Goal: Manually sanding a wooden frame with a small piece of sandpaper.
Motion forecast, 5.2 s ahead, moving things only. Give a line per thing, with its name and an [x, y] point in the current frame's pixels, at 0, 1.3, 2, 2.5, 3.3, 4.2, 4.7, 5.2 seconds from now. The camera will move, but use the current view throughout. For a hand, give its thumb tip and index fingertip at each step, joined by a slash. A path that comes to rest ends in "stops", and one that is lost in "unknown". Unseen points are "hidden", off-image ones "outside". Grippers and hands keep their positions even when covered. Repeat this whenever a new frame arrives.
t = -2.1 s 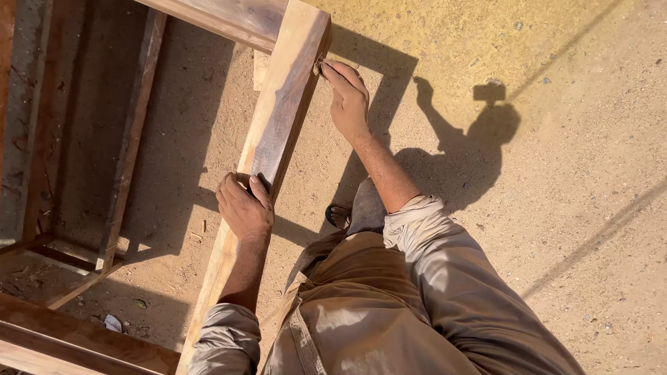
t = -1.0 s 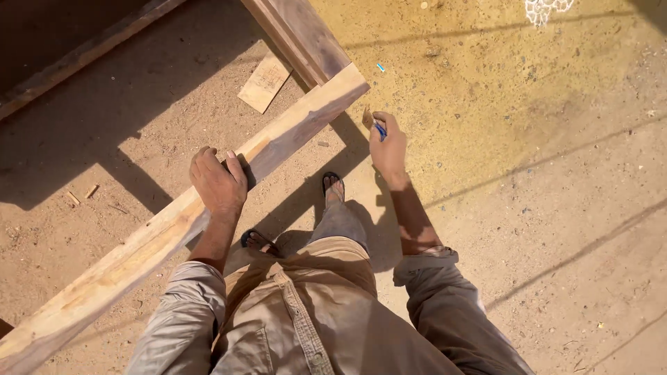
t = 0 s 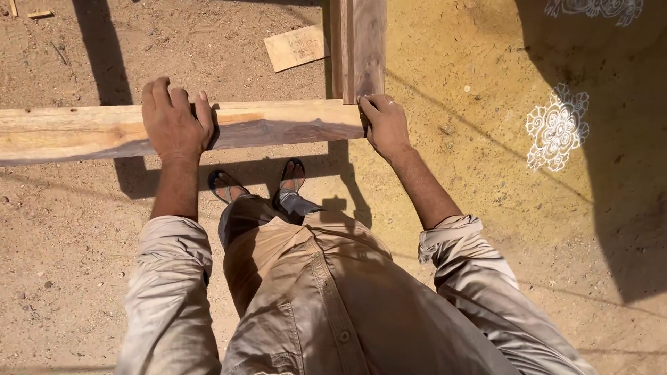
small piece of brown sandpaper: [361, 102] [376, 118] [357, 97] [368, 121] [371, 102] [363, 104] [356, 113] [365, 87]
right hand: [370, 118]/[362, 98] [391, 128]/[374, 114] [380, 105]/[357, 92] [388, 125]/[367, 117] [383, 108]/[374, 99] [381, 118]/[365, 100] [374, 125]/[357, 111] [392, 86]/[366, 78]

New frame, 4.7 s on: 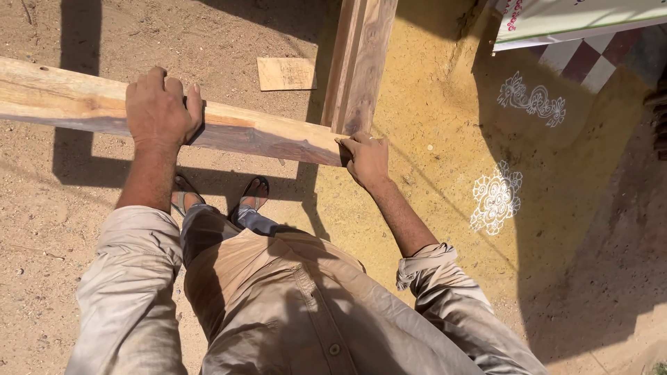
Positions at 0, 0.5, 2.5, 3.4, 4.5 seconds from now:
small piece of brown sandpaper: [342, 144] [356, 121] [365, 150] [358, 122] hidden
left hand: [194, 87]/[169, 94] [195, 88]/[169, 97] [163, 82]/[152, 88] [186, 81]/[169, 88] [184, 84]/[170, 83]
right hand: [356, 158]/[342, 141] [380, 126]/[359, 113] [367, 160]/[363, 144] [372, 135]/[363, 117] [352, 147]/[348, 143]

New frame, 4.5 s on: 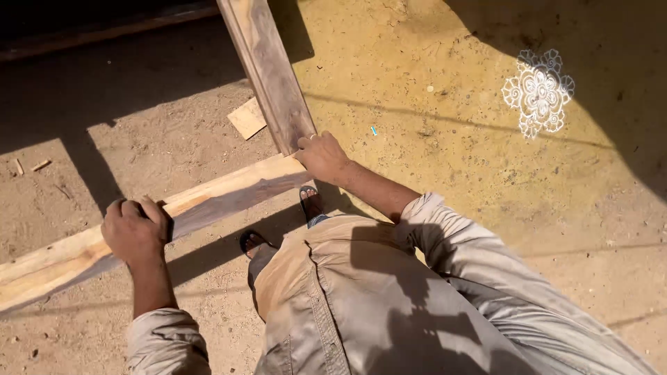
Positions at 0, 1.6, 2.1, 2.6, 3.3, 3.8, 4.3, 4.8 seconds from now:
small piece of brown sandpaper: hidden [416, 150] [456, 130] outside outside outside outside outside
small blue glue bottle: hidden hidden hidden [453, 7] outside outside hidden hidden
right hand: [307, 164]/[302, 162] [422, 158]/[415, 152] [462, 136]/[455, 132] outside/[439, 0] outside outside outside outside

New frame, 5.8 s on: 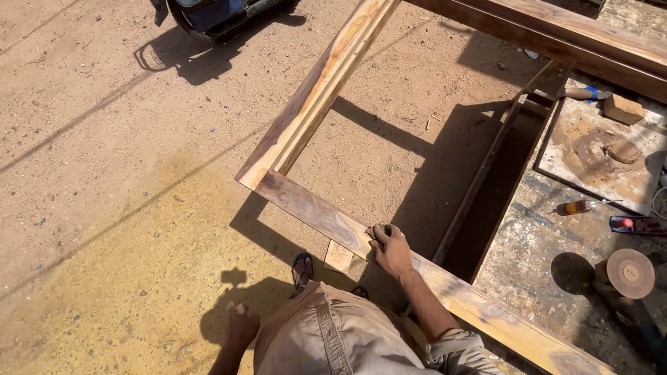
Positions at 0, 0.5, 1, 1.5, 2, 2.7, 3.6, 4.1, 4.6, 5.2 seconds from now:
small piece of brown sandpaper: [372, 233] [367, 237] [369, 244] [425, 190] [404, 205] [379, 223] [383, 228] [305, 163] [274, 164] [277, 175]
left hand: [256, 311]/[245, 305] [261, 305]/[250, 296] [260, 304]/[247, 294] [259, 307]/[251, 298] [257, 295]/[251, 288] [240, 189]/[225, 186] [241, 188]/[221, 194] [232, 182]/[222, 189] [236, 175]/[239, 179] [236, 173]/[239, 179]
right hand: [374, 242]/[376, 226] [379, 250]/[372, 230] [378, 255]/[369, 237] [432, 208]/[428, 187] [591, 47]/[589, 49] [383, 227]/[375, 221] [387, 229]/[376, 227] [309, 169]/[303, 165] [288, 167]/[274, 161] [285, 174]/[273, 170]

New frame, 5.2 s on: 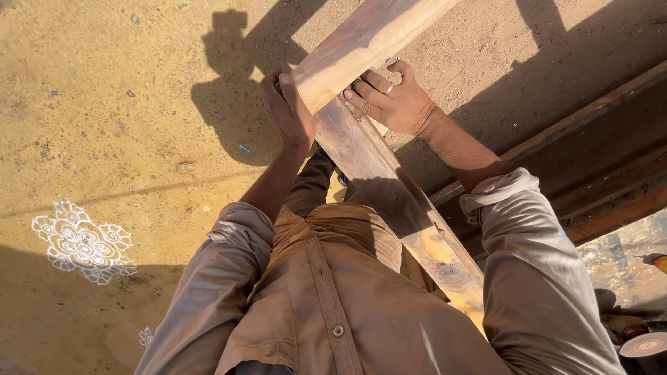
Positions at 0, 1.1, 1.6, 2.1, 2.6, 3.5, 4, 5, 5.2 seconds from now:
small piece of brown sandpaper: [352, 102] [364, 94] [358, 96] [358, 104] [351, 102] [360, 95] [362, 89] [365, 78] [364, 79]
right hand: [365, 104]/[348, 92] [376, 117]/[361, 99] [370, 117]/[350, 97] [370, 113]/[350, 99] [366, 114]/[348, 92] [378, 119]/[362, 110] [360, 114]/[345, 93] [353, 101]/[351, 97] [355, 104]/[353, 104]

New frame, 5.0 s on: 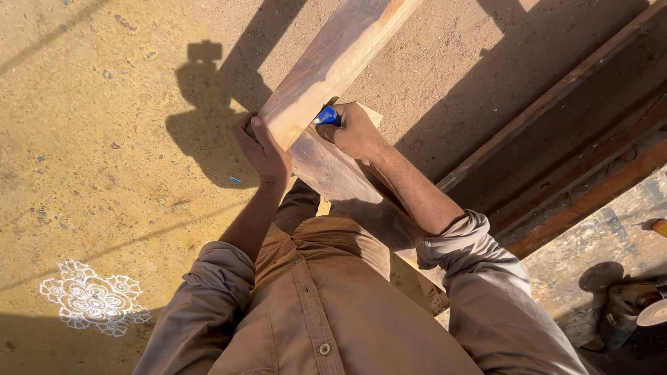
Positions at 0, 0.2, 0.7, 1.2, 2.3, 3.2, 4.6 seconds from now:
small piece of brown sandpaper: [327, 106] [327, 108] [326, 114] [315, 125] [330, 116] [331, 109] [332, 109]
small blue glue bottle: [326, 116] [328, 120] [336, 122] hidden [338, 124] [338, 113] [337, 117]

